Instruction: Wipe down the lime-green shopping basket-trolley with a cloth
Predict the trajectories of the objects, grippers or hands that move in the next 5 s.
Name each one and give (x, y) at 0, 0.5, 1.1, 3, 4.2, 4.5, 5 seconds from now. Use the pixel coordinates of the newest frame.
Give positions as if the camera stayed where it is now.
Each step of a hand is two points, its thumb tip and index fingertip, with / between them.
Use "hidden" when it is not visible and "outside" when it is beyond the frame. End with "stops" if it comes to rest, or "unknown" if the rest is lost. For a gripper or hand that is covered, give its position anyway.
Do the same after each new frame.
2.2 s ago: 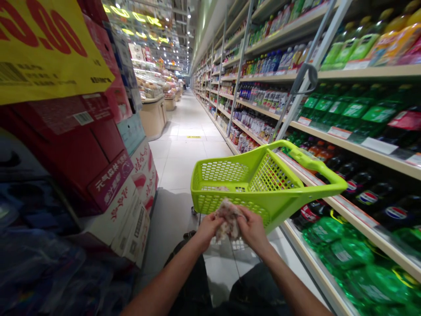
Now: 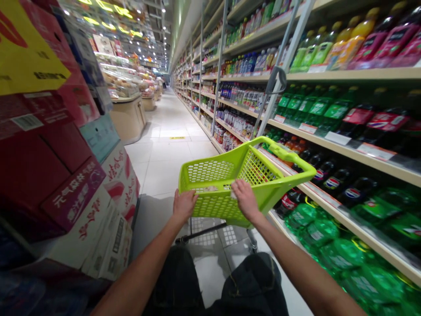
lime-green shopping trolley: (236, 185) (230, 182) (236, 177) (235, 183) (233, 179) stops
pale patterned cloth: (234, 190) (282, 171) (229, 189) hidden (216, 218) (213, 195) (197, 194)
left hand: (198, 195)/(196, 197) (198, 192)/(194, 197) (212, 197)/(211, 197) (209, 210)/(217, 197) (200, 216)/(202, 212) (198, 213)/(201, 207) (189, 211)/(192, 202)
right hand: (241, 192)/(233, 185) (281, 177)/(275, 168) (238, 190)/(231, 182) unknown

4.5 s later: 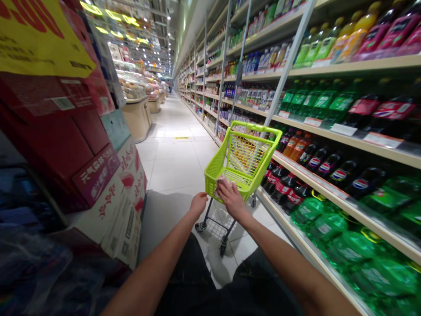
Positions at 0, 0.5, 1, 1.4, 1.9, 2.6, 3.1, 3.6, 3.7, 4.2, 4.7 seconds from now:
pale patterned cloth: (220, 183) (205, 182) (205, 189) (214, 182) (221, 183) (249, 180) (251, 178) (249, 182) (242, 192) (262, 189) (258, 190)
left hand: (207, 200)/(209, 195) (197, 198)/(200, 191) (195, 197)/(198, 190) (202, 191)/(205, 180) (210, 189)/(217, 180) (212, 198)/(220, 187) (211, 201)/(220, 188) (215, 202)/(220, 187) (216, 202)/(221, 187) (225, 202)/(230, 188) (219, 200)/(227, 188)
right hand: (223, 203)/(217, 197) (211, 195)/(205, 189) (208, 198)/(204, 194) (222, 187)/(216, 181) (230, 195)/(223, 188) (255, 193)/(246, 186) (255, 192)/(247, 185) (252, 197)/(243, 188) (252, 202)/(242, 194) (268, 199)/(260, 189) (260, 206)/(251, 194)

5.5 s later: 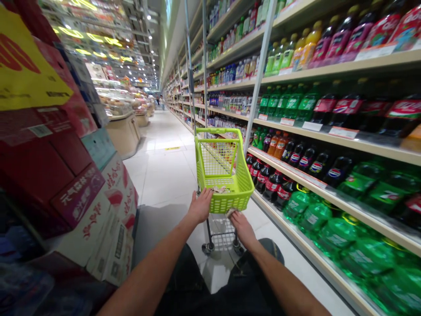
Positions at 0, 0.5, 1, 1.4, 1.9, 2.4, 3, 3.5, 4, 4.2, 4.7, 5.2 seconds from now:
pale patterned cloth: (231, 213) (241, 211) (241, 208) (237, 212) (221, 213) (224, 199) (239, 190) (235, 193) (227, 193) (237, 186) (247, 188) (246, 185)
left hand: (204, 206)/(212, 192) (209, 207)/(215, 192) (208, 209)/(214, 193) (209, 209)/(213, 193) (209, 209)/(214, 193) (209, 208)/(215, 193) (212, 208)/(217, 194) (212, 210)/(219, 194) (210, 210)/(216, 193) (206, 208)/(212, 192) (206, 209)/(214, 193) (209, 206)/(216, 193)
right hand: (237, 218)/(227, 212) (250, 220)/(241, 208) (249, 216)/(242, 203) (246, 217)/(238, 203) (228, 216)/(219, 207) (232, 210)/(224, 200) (240, 197)/(231, 188) (240, 199)/(232, 193) (235, 205)/(226, 198) (245, 199)/(237, 190) (249, 198)/(241, 190) (249, 197)/(242, 188)

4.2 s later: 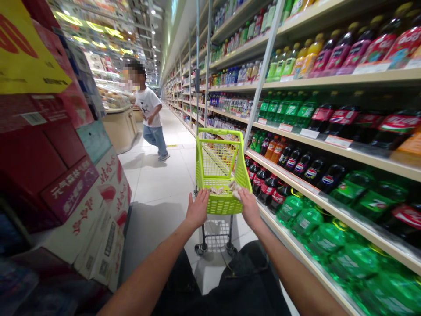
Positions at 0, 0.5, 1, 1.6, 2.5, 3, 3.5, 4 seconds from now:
lime-green shopping trolley: (221, 173) (222, 173) (222, 173) (222, 173) (211, 178) (203, 178) (200, 179) (198, 183)
pale patterned cloth: (235, 188) (244, 191) (244, 188) (242, 190) (234, 200) (226, 186) (218, 183) (214, 181)
left hand: (203, 209)/(210, 193) (203, 209)/(211, 194) (206, 207)/(214, 194) (207, 203)/(213, 193) (211, 200)/(221, 187) (201, 194)/(208, 181) (197, 194)/(203, 179) (182, 190)/(188, 173)
right hand: (242, 201)/(234, 191) (246, 201)/(238, 193) (246, 199)/(240, 190) (246, 201)/(240, 191) (243, 215)/(235, 200) (236, 203)/(229, 191) (229, 198)/(221, 187) (222, 195)/(215, 182)

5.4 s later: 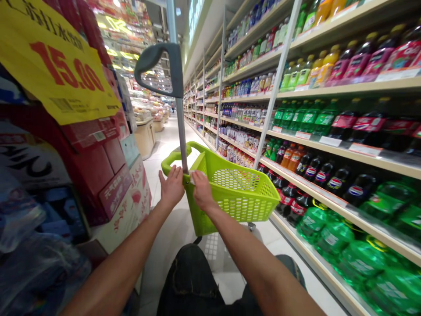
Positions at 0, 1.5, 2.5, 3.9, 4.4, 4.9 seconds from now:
pale patterned cloth: (191, 179) (265, 201) (238, 212) (208, 211) (193, 216) (193, 209)
left hand: (180, 181)/(183, 168) (206, 197)/(210, 181) (207, 205)/(213, 189) (187, 213)/(192, 196) (176, 214)/(179, 194) (175, 209)/(176, 190)
right hand: (198, 183)/(192, 173) (264, 216)/(258, 205) (243, 219)/(234, 212) (214, 214)/(206, 210) (198, 214)/(190, 210) (197, 205)/(189, 200)

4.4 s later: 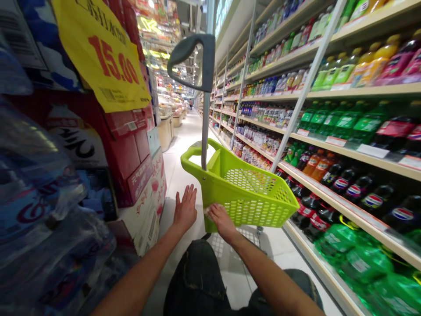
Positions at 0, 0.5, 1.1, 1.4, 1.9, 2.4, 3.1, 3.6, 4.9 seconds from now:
pale patterned cloth: (208, 212) (209, 205) (243, 184) (254, 189) (278, 196) (294, 202) (281, 226) (269, 223) (233, 192)
left hand: (192, 207)/(196, 189) (191, 202)/(194, 184) (215, 192)/(220, 176) (222, 192)/(227, 178) (233, 199)/(239, 185) (236, 202)/(243, 188) (242, 209)/(247, 193) (240, 209)/(246, 194) (215, 199)/(220, 181)
right hand: (213, 211)/(205, 206) (213, 202)/(206, 196) (248, 196)/(240, 184) (261, 200)/(253, 189) (282, 208)/(275, 196) (293, 209)/(287, 198) (290, 232)/(281, 218) (276, 223)/(267, 211) (242, 200)/(233, 189)

